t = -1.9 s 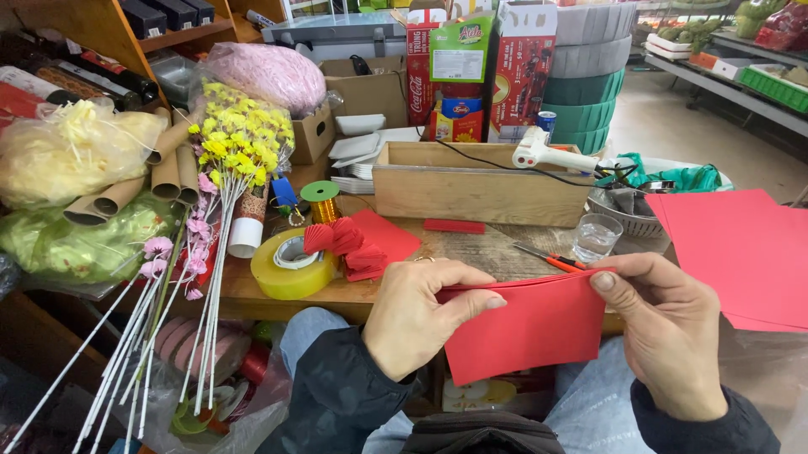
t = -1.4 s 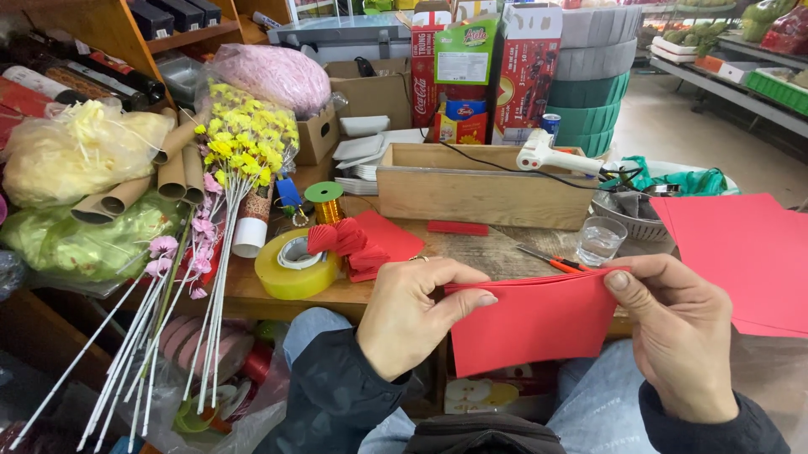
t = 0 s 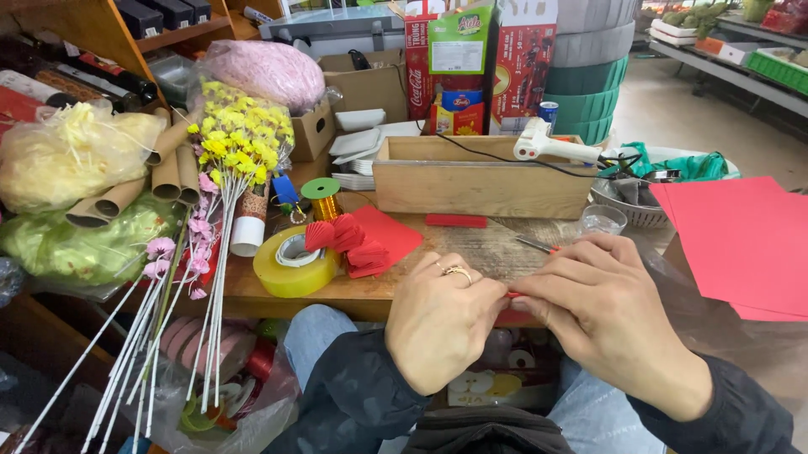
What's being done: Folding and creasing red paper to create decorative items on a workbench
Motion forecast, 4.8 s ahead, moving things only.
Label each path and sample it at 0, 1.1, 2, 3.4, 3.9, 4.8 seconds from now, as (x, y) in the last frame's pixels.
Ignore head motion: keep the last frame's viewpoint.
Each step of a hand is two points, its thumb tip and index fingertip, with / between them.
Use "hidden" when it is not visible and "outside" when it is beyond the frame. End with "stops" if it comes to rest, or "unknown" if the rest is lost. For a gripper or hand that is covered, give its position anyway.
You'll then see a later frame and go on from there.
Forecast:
red paper sheet with pleated edge: (515, 306) (496, 326) (513, 329) (493, 257) (491, 271) (512, 377)
left hand: (505, 294)/(488, 309) (483, 306)/(468, 316) (503, 319)/(477, 330) (459, 309)/(463, 300) (492, 335)/(486, 327) (396, 303)/(408, 282)
right hand: (524, 297)/(513, 287) (506, 309)/(512, 304) (545, 318)/(531, 305) (538, 311)/(540, 317) (522, 336)/(531, 334) (618, 322)/(567, 322)

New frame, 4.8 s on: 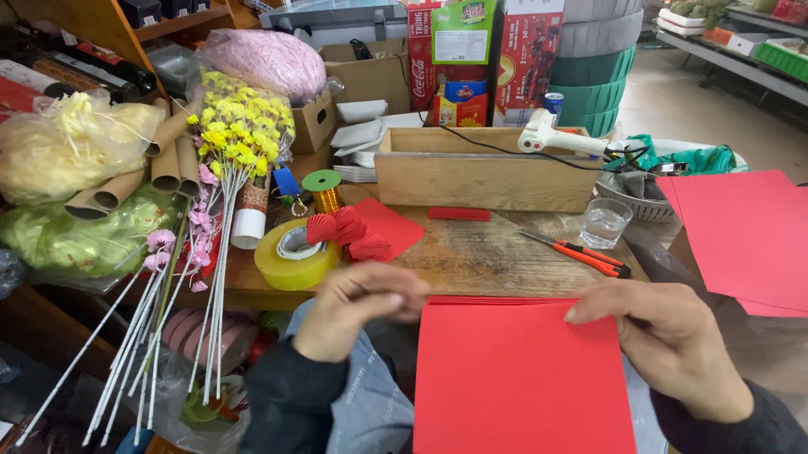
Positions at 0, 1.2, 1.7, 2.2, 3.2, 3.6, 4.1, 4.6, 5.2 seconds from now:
red paper sheet with pleated edge: (520, 376) (512, 358) (515, 362) (514, 355) (512, 311) (491, 298) (495, 340) (488, 343) (490, 345)
left hand: (403, 300)/(415, 278) (521, 302)/(522, 302) (522, 294)/(518, 302) (519, 291)/(509, 309) (487, 299)/(483, 279) (488, 296)/(494, 278) (491, 292)/(485, 279) (492, 287)/(482, 266) (492, 282)/(480, 258)
right hand: (630, 321)/(578, 321) (535, 299)/(530, 276) (535, 291)/(530, 278) (531, 280)/(524, 283) (577, 254)/(571, 244) (515, 292)/(507, 278) (521, 297)/(511, 293) (509, 292)/(502, 297) (512, 287)/(503, 289)

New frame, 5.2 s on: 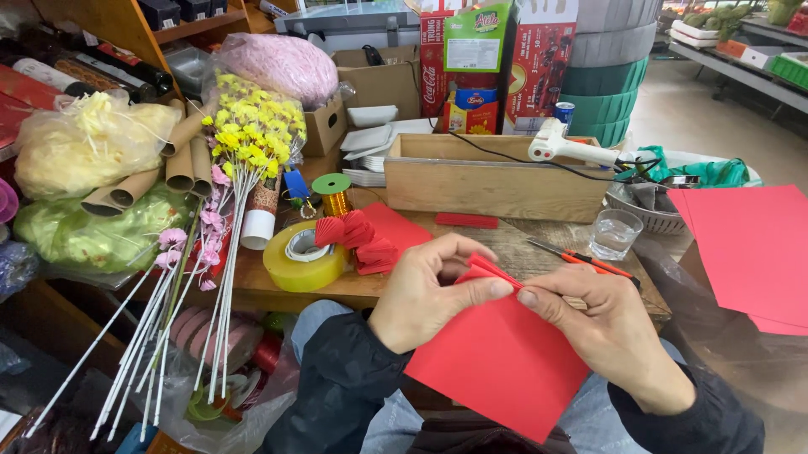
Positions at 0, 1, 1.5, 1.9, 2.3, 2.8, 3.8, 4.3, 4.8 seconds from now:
red paper sheet with pleated edge: (501, 353) (504, 363) (496, 361) (503, 351) (509, 341) (529, 349) (517, 367) (519, 371) (509, 354)
left hand: (505, 290)/(493, 266) (508, 286)/(499, 291) (500, 273)/(487, 280) (510, 323)/(498, 290) (494, 314)/(481, 311) (510, 325)/(500, 330) (514, 294)/(518, 301) (516, 286)/(508, 309) (508, 306)/(502, 313)
right hand: (524, 296)/(514, 297) (513, 299)/(514, 316) (511, 317)/(501, 323) (525, 334)/(523, 341) (546, 329)/(547, 328) (549, 302)/(539, 296) (530, 292)/(524, 290) (527, 288)/(517, 290) (517, 305)/(511, 280)

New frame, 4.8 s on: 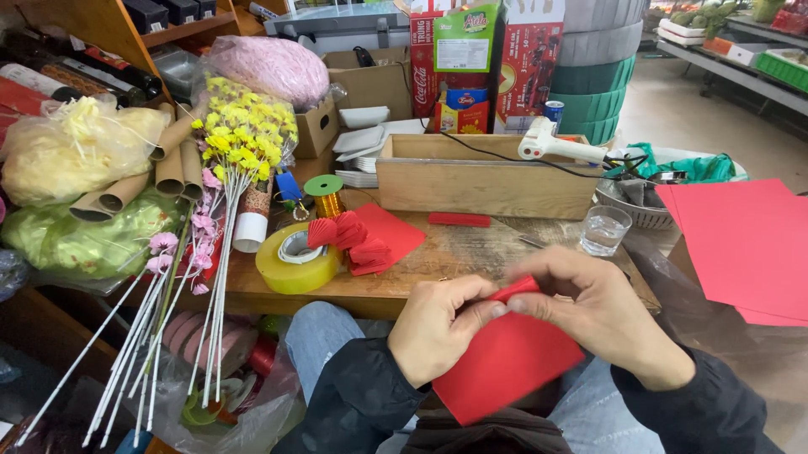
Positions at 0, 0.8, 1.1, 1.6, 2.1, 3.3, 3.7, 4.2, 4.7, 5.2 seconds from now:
red paper sheet with pleated edge: (505, 353) (512, 333) (511, 320) (499, 338) (482, 333) (547, 354) (530, 356) (515, 279) (499, 322) (510, 354)
left hand: (503, 306)/(497, 312) (465, 319)/(466, 325) (476, 327)/(469, 330) (482, 334)/(454, 344) (462, 318)/(453, 317) (425, 316)/(437, 316) (499, 318)/(497, 320) (491, 321)/(480, 311) (488, 373)/(484, 367) (480, 369)/(475, 361)
right hand: (513, 304)/(506, 279) (533, 323)/(527, 312) (522, 334)/(522, 298) (518, 329)/(515, 322) (535, 349)/(539, 267) (569, 308)/(569, 308) (526, 303)/(516, 286) (520, 348)/(520, 346) (521, 381)/(530, 375) (525, 377)/(525, 380)

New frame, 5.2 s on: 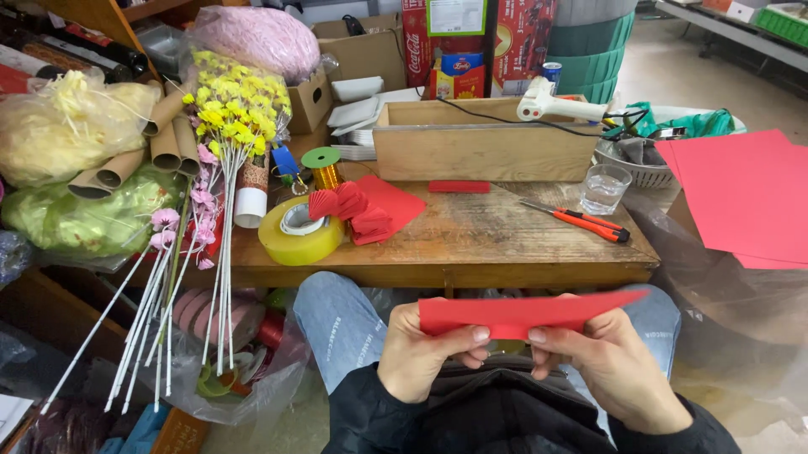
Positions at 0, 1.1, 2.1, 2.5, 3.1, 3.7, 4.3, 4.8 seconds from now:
red paper sheet with pleated edge: (518, 315) (525, 368) (524, 338) (524, 339) (525, 337) (527, 322) (527, 308) (567, 282)
left hand: (489, 330)/(483, 323) (532, 354)/(523, 275) (543, 289)/(547, 280) (529, 287)/(538, 272) (515, 289)/(527, 273) (532, 289)/(533, 283) (505, 291)/(505, 283) (464, 267)/(461, 275)
right hand: (532, 336)/(533, 340) (606, 314)/(550, 326) (558, 293)/(556, 258) (545, 287)/(544, 271) (529, 288)/(527, 270) (532, 294)/(536, 285) (576, 278)/(582, 267) (665, 252)/(668, 238)

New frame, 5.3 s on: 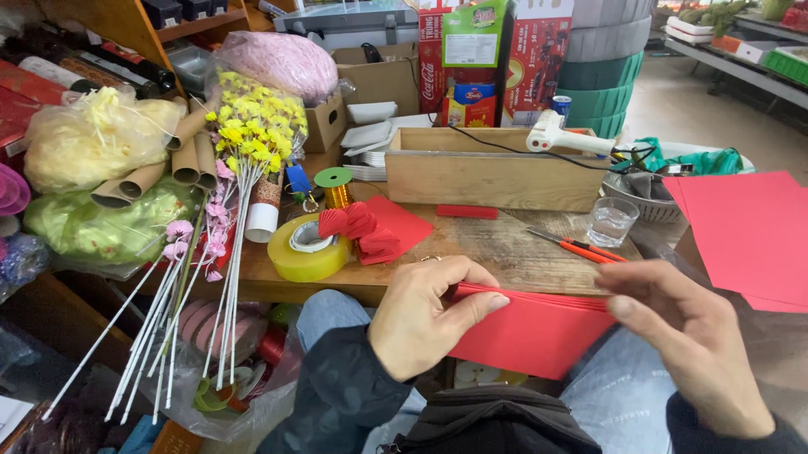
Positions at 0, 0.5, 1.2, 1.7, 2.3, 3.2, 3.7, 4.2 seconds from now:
red paper sheet with pleated edge: (530, 330) (491, 338) (520, 277) (493, 248) (505, 277) (545, 369) (501, 384) (514, 362)
left hand: (503, 298)/(495, 294) (492, 287)/(484, 285) (491, 269)/(482, 282) (494, 296)/(482, 280) (498, 335)/(494, 318) (448, 326)/(457, 317) (488, 323)/(489, 270) (530, 328)/(531, 309)
right hand: (611, 304)/(601, 279) (535, 326)/(544, 332) (639, 239)/(631, 219) (527, 310)/(525, 308) (550, 324)/(548, 313) (618, 323)/(592, 323) (583, 340)/(547, 345) (555, 329)/(553, 290)

